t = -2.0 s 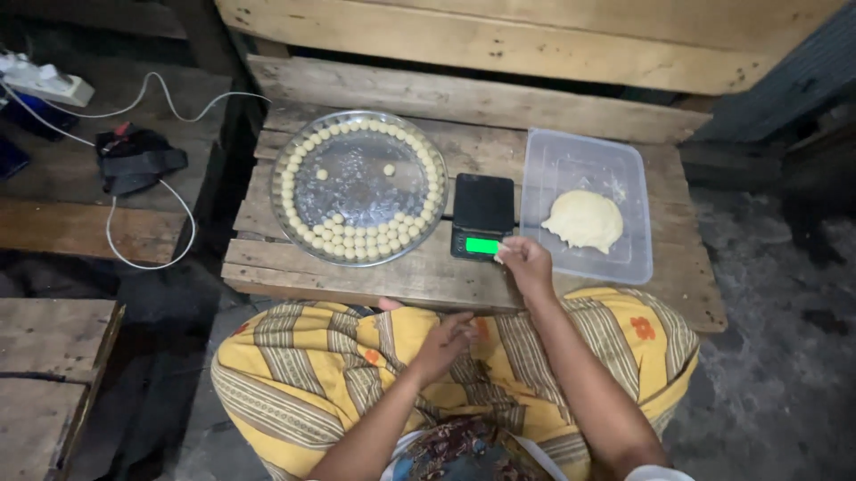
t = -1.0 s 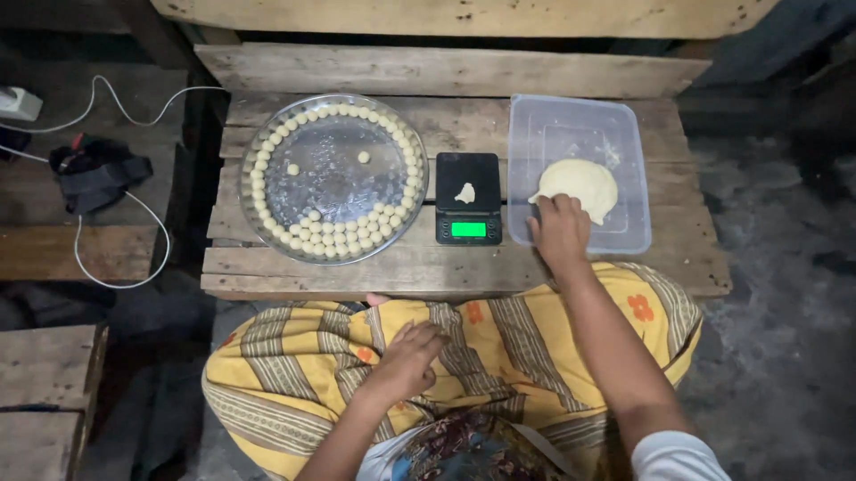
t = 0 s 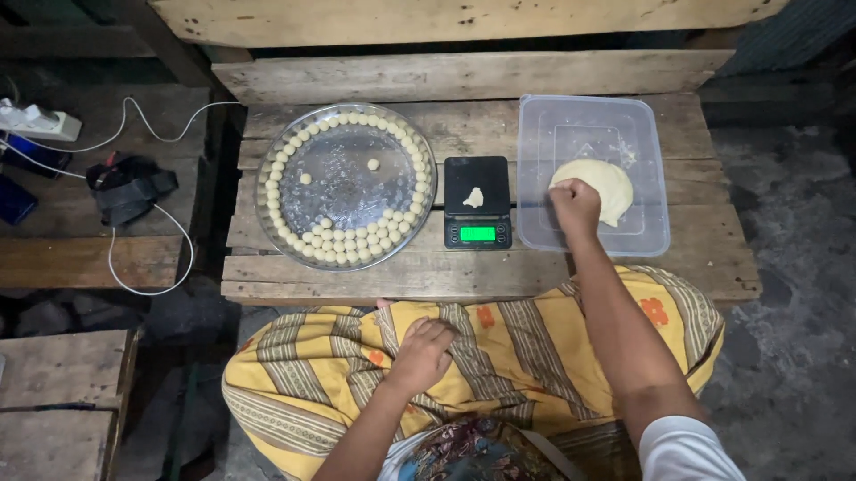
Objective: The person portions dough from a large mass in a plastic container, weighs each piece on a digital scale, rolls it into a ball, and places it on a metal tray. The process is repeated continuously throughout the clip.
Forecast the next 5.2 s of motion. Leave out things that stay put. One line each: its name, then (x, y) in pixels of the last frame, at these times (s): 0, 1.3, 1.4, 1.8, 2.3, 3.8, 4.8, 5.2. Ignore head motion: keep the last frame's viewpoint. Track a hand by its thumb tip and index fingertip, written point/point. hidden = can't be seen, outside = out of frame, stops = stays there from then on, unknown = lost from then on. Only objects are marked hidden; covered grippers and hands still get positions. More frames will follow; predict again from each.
left hand: (442, 352)/(456, 338) (446, 378)/(452, 346) (446, 382)/(457, 344) (445, 372)/(456, 347) (449, 350)/(453, 340) (470, 370)/(486, 319) (441, 393)/(484, 333) (440, 367)/(463, 316)
right hand: (557, 194)/(554, 196) (563, 245)/(567, 239) (571, 262)/(573, 252) (541, 266)/(543, 254) (527, 241)/(530, 229) (492, 402)/(491, 338) (461, 418)/(487, 378) (442, 438)/(463, 382)

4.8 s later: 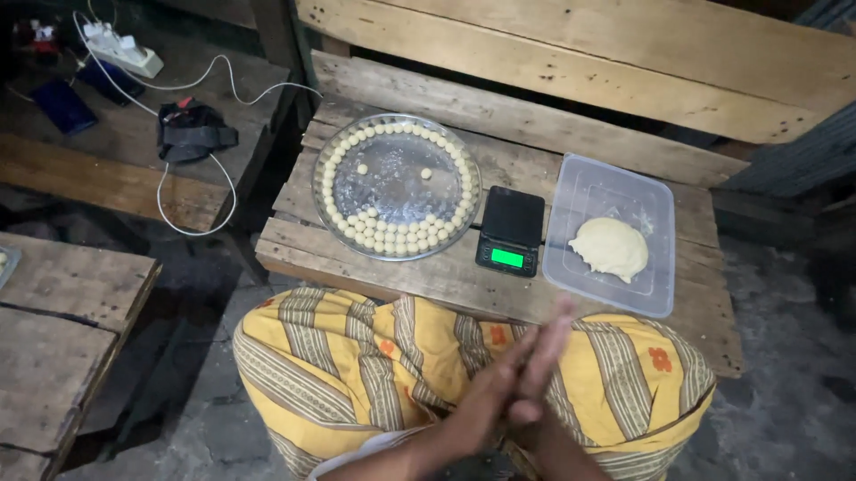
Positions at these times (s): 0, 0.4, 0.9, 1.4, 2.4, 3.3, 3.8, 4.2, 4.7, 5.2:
small dough piece: hidden hidden hidden hidden (407, 241) (417, 224) (421, 217) stops
left hand: (504, 360)/(534, 327) (495, 345)/(511, 312) (491, 354)/(502, 316) (497, 346)/(514, 329) (419, 242)/(419, 239) (419, 220)/(428, 211) (481, 302)/(491, 287) (557, 332)/(567, 306) (568, 326)/(569, 293) (569, 328)/(573, 293)
right hand: (511, 390)/(551, 353) (489, 406)/(525, 355) (491, 358)/(523, 326) (490, 391)/(512, 325) (563, 311)/(560, 290) (541, 305)/(545, 285) (562, 292)/(591, 270) (566, 263)/(583, 240) (578, 242)/(581, 242) (580, 266)/(580, 261)

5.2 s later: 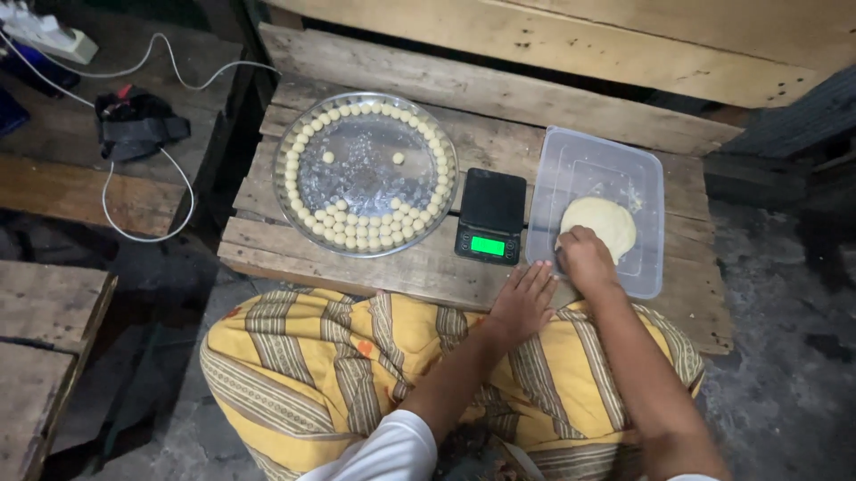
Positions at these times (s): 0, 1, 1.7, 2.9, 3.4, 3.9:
small dough piece: hidden (521, 209) (493, 208) stops
left hand: (555, 313)/(558, 277) (515, 371)/(518, 339) (518, 368)/(515, 340) (445, 354)/(448, 349) stops
right hand: (565, 247)/(565, 241) (532, 212)/(530, 206) (550, 234)/(553, 227) (569, 240)/(570, 239) (539, 232)/(538, 233) (499, 203)/(506, 206)

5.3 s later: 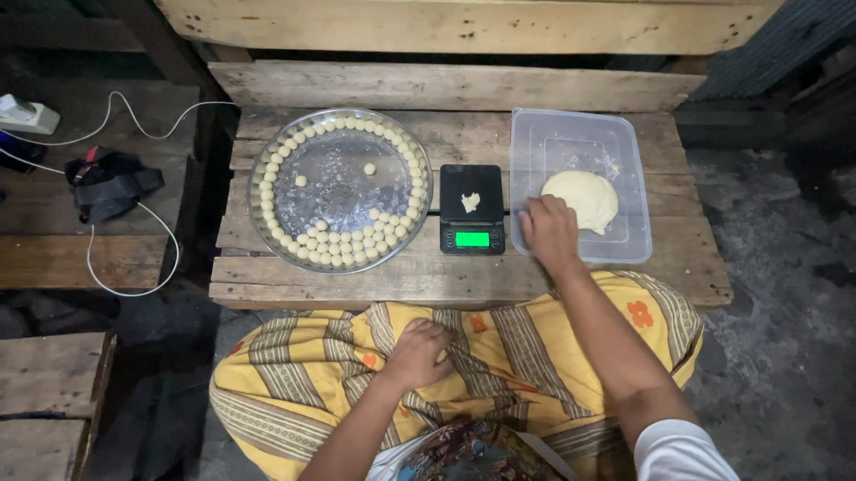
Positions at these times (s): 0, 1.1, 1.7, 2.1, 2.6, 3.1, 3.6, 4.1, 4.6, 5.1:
small dough piece: (469, 202) hidden (440, 320) (443, 324) (448, 327) (454, 330) (455, 327) (455, 325) hidden hidden
left hand: (454, 362)/(448, 347) (430, 299)/(432, 330) (441, 322)/(454, 310) (442, 314)/(454, 310) (449, 321)/(458, 312) (451, 309)/(467, 312) (451, 320)/(460, 306) (449, 322)/(460, 304) (460, 362)/(475, 316) (471, 371)/(494, 318)
right hand: (522, 213)/(528, 207) (479, 290)/(479, 282) (549, 204)/(548, 206) (569, 193)/(571, 192) (585, 195)/(587, 191) (489, 294)/(486, 292) (459, 328)/(458, 323) (457, 330)/(458, 329) (487, 329)/(495, 286) (506, 353)/(534, 318)

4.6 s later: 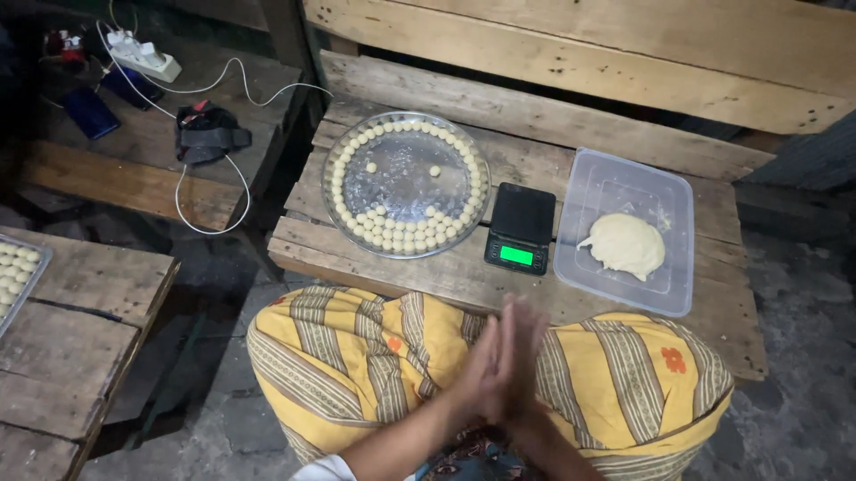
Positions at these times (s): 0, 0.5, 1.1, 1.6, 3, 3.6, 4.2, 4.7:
small dough piece: hidden hidden hidden (523, 376) (398, 265) (371, 216) (387, 201) (390, 205)
left hand: (499, 351)/(522, 313) (517, 352)/(540, 319) (526, 359)/(535, 308) (520, 340)/(529, 311) (404, 261)/(404, 251) (390, 215)/(382, 213) (392, 205)/(394, 197) (397, 224)/(405, 213)
right hand: (528, 330)/(542, 294) (547, 350)/(584, 320) (517, 417)/(540, 334) (538, 419)/(579, 352) (533, 315)/(545, 282) (479, 327)/(487, 295) (457, 367)/(461, 327) (460, 365)/(464, 324)

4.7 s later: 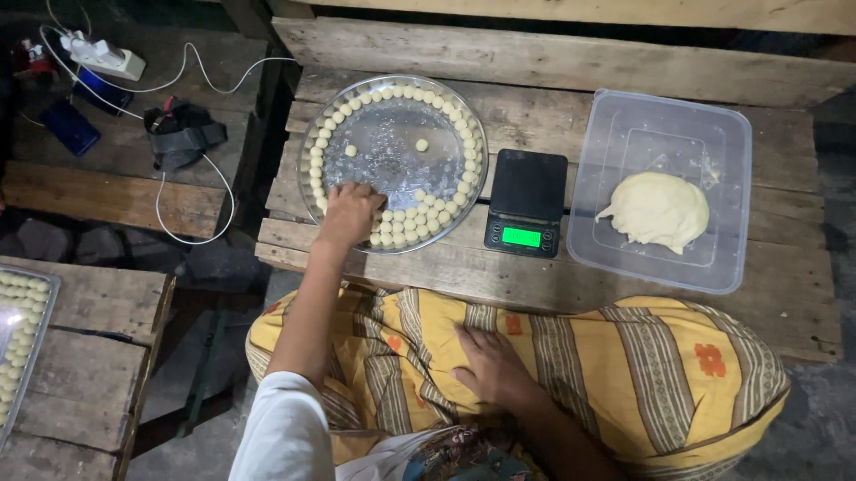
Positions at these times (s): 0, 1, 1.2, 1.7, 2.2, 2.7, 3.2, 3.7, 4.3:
small dough piece: hidden hidden hidden hidden hidden (587, 267) (550, 200) (534, 196) (534, 196)
left hand: (374, 218)/(382, 204) (529, 307)/(548, 284) (597, 320)/(615, 282) (605, 312)/(606, 282) (602, 309)/(602, 275) (573, 344)/(581, 314) (510, 367)/(509, 362) (513, 364)/(510, 354) (511, 341)/(503, 339)
right hand: (451, 370)/(456, 323) (598, 247)/(608, 205) (599, 230)/(588, 210) (600, 204)/(601, 202) (608, 219)/(609, 219) (602, 276)/(601, 261) (562, 197)/(566, 183) (572, 201)/(579, 185) (596, 273)/(605, 256)

